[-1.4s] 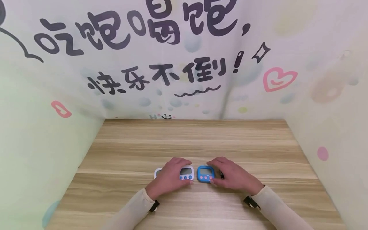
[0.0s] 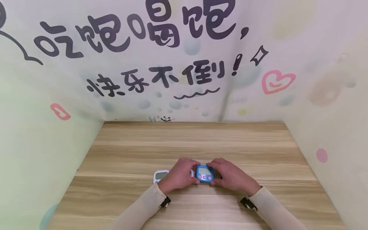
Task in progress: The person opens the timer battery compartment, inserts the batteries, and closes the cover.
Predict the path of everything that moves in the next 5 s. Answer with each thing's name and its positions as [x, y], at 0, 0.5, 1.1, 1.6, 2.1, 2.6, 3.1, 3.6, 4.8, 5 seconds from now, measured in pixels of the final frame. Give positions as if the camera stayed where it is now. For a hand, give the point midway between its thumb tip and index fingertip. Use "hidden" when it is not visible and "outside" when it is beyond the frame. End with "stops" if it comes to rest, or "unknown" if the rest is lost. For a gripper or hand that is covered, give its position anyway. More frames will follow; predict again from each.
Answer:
blue digital timer: [205, 174] [202, 170] [200, 168] [199, 169] [197, 168] [198, 168] [198, 171] [195, 169] stops
left hand: [200, 174] [196, 169] [195, 168] [194, 169] [192, 168] [196, 166] [198, 166] [194, 162] [191, 165] [192, 166]
right hand: [208, 174] [205, 170] [204, 168] [203, 170] [201, 168] [199, 168] [195, 171] [195, 169] [201, 167] [203, 165]

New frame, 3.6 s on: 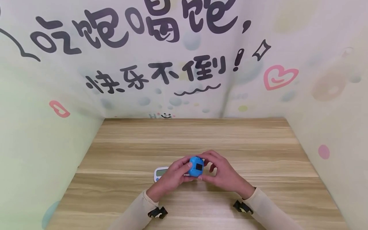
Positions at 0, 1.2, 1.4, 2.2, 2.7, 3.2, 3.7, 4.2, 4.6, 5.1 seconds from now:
blue digital timer: [196, 167] [198, 166] [197, 165] [198, 171] [199, 169] [199, 170] [198, 170] [195, 165] [189, 165] [187, 165]
blue battery cover: hidden hidden hidden [205, 171] [205, 168] [206, 169] [205, 170] [208, 165] [209, 171] [209, 188]
left hand: [195, 160] [191, 162] [192, 164] [198, 171] [199, 169] [201, 168] [199, 168] [195, 163] [190, 163] [188, 162]
right hand: [196, 167] [202, 165] [204, 163] [200, 166] [200, 165] [200, 165] [199, 165] [203, 161] [206, 168] [207, 186]

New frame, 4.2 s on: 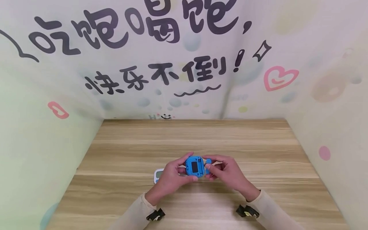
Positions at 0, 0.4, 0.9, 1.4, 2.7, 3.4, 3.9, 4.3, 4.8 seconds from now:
blue digital timer: [195, 167] [189, 166] [187, 166] [187, 167] [187, 167] [187, 166] [186, 167] [187, 167] [190, 168]
blue battery cover: [208, 166] [209, 172] [210, 190] [209, 197] stops
black AAA battery: hidden hidden hidden [229, 175] [229, 175] [230, 175] [231, 173] [228, 168] [218, 166]
left hand: [195, 164] [190, 164] [188, 164] [188, 164] [188, 164] [187, 164] [187, 165] [189, 165] [191, 166]
right hand: [203, 162] [206, 169] [207, 187] [207, 193] [223, 169] [227, 177] [228, 175] [226, 170] [217, 167]

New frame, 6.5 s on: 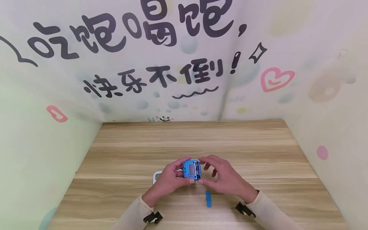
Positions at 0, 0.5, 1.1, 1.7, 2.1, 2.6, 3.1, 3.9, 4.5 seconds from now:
blue battery cover: [209, 199] [209, 199] [209, 199] [209, 199] [209, 199] [209, 199] [208, 199] [207, 195] [206, 176]
right hand: [197, 171] [196, 170] [195, 172] [196, 171] [201, 175] [204, 192] [204, 200] [203, 197] [204, 175]

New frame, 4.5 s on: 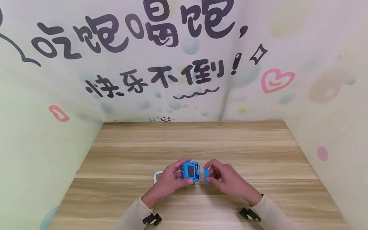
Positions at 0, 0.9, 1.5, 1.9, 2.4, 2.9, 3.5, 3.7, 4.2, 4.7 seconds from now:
blue digital timer: [191, 171] [196, 172] [195, 173] [196, 174] [196, 173] [195, 172] [196, 166] [195, 165] [197, 168] [201, 169]
right hand: [204, 175] [201, 169] [199, 170] [200, 172] [200, 169] [199, 169] [200, 167] [199, 167] [196, 169] [201, 169]

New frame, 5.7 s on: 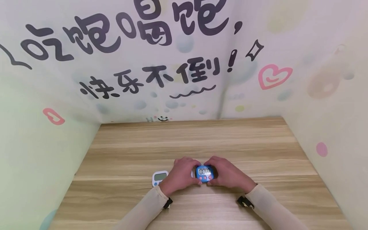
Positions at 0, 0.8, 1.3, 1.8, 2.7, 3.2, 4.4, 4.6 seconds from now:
white digital timer: [191, 174] [191, 174] [182, 176] [183, 177] [186, 173] [191, 170] stops
left hand: [201, 174] [199, 174] [187, 175] [181, 177] [184, 173] [189, 169] [191, 166] [190, 164]
right hand: [205, 175] [203, 173] [192, 172] [187, 175] [191, 173] [196, 169] [196, 166] [193, 169]

